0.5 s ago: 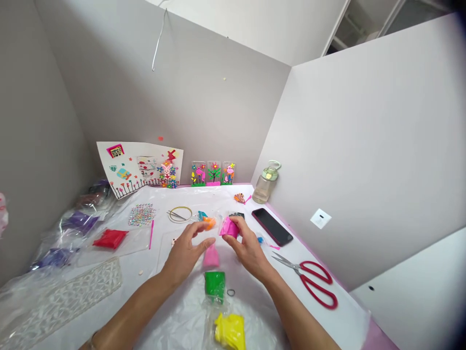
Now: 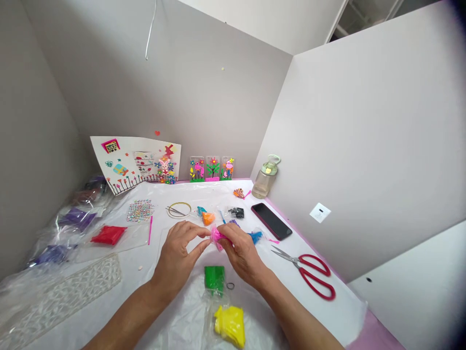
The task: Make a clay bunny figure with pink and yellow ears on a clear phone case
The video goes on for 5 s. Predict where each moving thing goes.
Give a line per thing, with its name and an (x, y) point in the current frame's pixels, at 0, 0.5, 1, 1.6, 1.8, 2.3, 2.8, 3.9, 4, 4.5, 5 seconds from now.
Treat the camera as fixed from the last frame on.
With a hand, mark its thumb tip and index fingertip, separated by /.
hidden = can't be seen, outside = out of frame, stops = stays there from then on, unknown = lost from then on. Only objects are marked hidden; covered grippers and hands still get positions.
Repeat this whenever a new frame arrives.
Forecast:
bag of hot pink clay: (217, 236) (214, 237) (212, 242) (207, 251) (207, 249) (207, 253) (206, 248) (193, 261) (194, 264) (206, 246) (202, 252)
small piece of pink clay: hidden hidden hidden hidden hidden hidden (161, 262) hidden hidden (168, 301) (169, 279)
left hand: (209, 238)/(212, 236) (208, 238)/(206, 235) (206, 243)/(208, 239) (198, 253)/(200, 253) (197, 248)/(196, 251) (203, 255)/(204, 258) (162, 243)/(163, 270) (189, 264)/(194, 258) (186, 265)/(192, 266) (173, 295)/(169, 327) (182, 260)/(183, 273)
right hand: (220, 236)/(216, 244) (215, 239)/(209, 240) (212, 242)/(205, 243) (208, 248)/(202, 254) (207, 249)/(201, 253) (205, 253)/(200, 255) (207, 247)/(202, 247) (197, 262)/(190, 264) (194, 266)/(189, 269) (206, 246)/(204, 249) (202, 251)/(200, 253)

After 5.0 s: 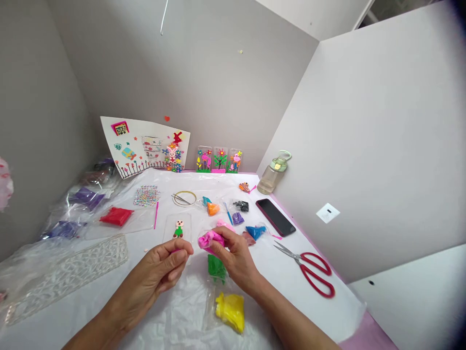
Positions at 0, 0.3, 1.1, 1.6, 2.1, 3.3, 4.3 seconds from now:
bag of hot pink clay: (210, 240) (206, 246) (203, 252) (201, 255) (204, 252) (199, 247) (200, 257)
small piece of pink clay: (176, 263) (176, 255) (176, 254) (166, 257) (168, 256) (164, 258) (165, 263)
left hand: (190, 246)/(189, 258) (199, 250)/(190, 259) (191, 243)/(187, 261) (184, 249)/(173, 267) (192, 253)/(191, 252) (189, 248)/(184, 245) (191, 253)/(189, 261)
right hand: (208, 239)/(206, 241) (203, 249)/(201, 247) (197, 259)/(199, 250) (193, 264)/(198, 251) (198, 256)/(200, 250) (198, 249)/(203, 243) (189, 268)/(199, 256)

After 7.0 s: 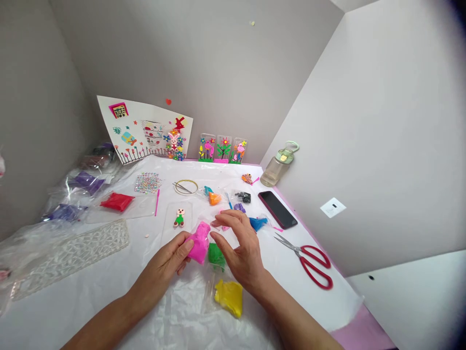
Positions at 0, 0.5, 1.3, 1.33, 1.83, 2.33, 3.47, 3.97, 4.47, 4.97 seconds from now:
bag of hot pink clay: (199, 244) (195, 256) (194, 277) (194, 277) (195, 263) (202, 223) stops
small piece of pink clay: hidden hidden hidden hidden hidden (191, 243) hidden hidden (164, 256) (130, 281)
left hand: (196, 239)/(190, 260) (205, 251)/(197, 261) (196, 246)/(192, 262) (196, 245)/(191, 262) (186, 233)/(189, 244) (182, 226)/(202, 230) unknown
right hand: (212, 232)/(212, 222) (209, 236)/(202, 226) (199, 249)/(198, 257) (199, 250)/(198, 257) (205, 238)/(206, 247) (213, 232)/(213, 204) unknown

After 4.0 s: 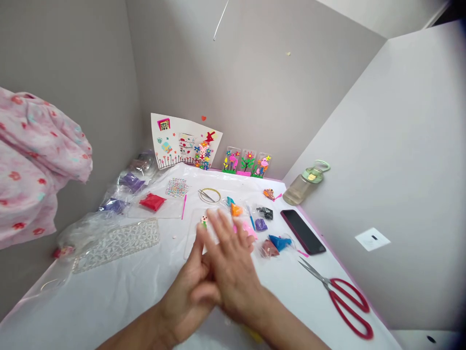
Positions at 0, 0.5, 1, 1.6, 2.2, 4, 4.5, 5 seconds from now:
small piece of pink clay: hidden (195, 261) (157, 279) (163, 280) (167, 282) (150, 279) hidden hidden
small piece of pink clay: hidden hidden hidden hidden hidden (173, 344) (182, 295) hidden
left hand: (215, 237)/(245, 249) (200, 260)/(205, 256) (147, 305)/(161, 274) (170, 343)/(169, 278) (161, 324)/(167, 281) (155, 282)/(154, 274) unknown
right hand: (192, 262)/(197, 222) (233, 244)/(226, 218) (228, 240)/(215, 232) (224, 244)/(210, 237) (216, 252)/(204, 244) (176, 342)/(165, 335) (173, 307)/(172, 308) (170, 305)/(168, 316)

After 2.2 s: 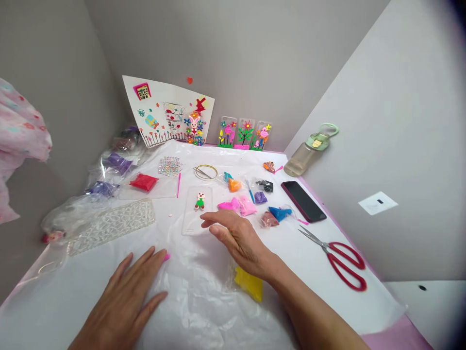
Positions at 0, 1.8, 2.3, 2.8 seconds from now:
small piece of pink clay: (167, 257) (146, 256) hidden hidden
small piece of pink clay: hidden (166, 317) (177, 270) hidden
left hand: (165, 292)/(166, 256) (150, 259)/(151, 251) unknown
right hand: (210, 227)/(199, 220) (167, 315)/(158, 308) (166, 281)/(167, 282) (166, 279)/(166, 288)

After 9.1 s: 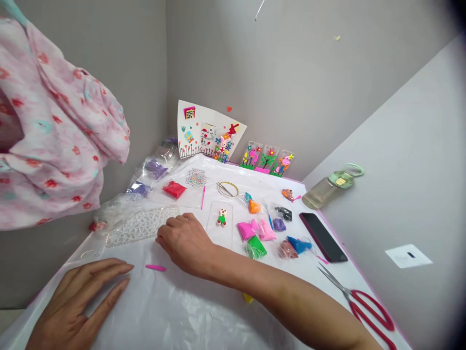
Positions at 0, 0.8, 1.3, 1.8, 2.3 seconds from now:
small piece of pink clay: (156, 267) (157, 266) (142, 265) (135, 264) (135, 270)
small piece of pink clay: hidden (181, 250) (182, 253) (185, 260) (185, 271)
right hand: (156, 238)/(164, 241) (181, 257)/(189, 249) (186, 256)/(172, 253) (179, 270)/(179, 263) (187, 273)/(186, 276)

